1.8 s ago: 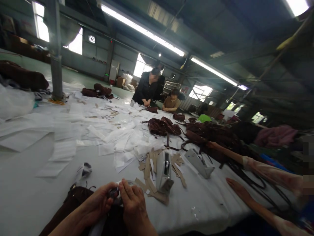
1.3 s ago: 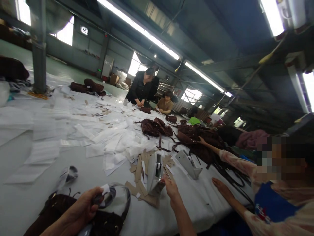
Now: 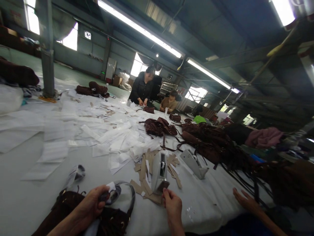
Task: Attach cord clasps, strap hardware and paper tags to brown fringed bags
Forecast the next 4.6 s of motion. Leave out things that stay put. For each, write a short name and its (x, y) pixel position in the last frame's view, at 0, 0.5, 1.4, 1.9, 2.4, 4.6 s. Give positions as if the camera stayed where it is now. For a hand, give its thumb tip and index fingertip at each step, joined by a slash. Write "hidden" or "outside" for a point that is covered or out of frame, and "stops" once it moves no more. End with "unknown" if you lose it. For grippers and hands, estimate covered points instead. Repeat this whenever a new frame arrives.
brown fringed bag: (83, 216) (83, 216) (83, 216) (83, 216) (83, 216) (85, 234)
coiled strap in protective wrap: (113, 193) (116, 193) (119, 189) (118, 188) (112, 196) (118, 177)
piece of clear tape: (163, 188) (117, 202) (116, 187) hidden hidden hidden
left hand: (112, 186)/(108, 192) (116, 189)/(116, 191) (116, 178)/(114, 188) (118, 176)/(113, 184) unknown
right hand: (164, 190)/(162, 198) (120, 198)/(118, 206) (115, 188)/(114, 195) (120, 184)/(124, 187) (119, 185)/(116, 171) (124, 216)/(122, 210)

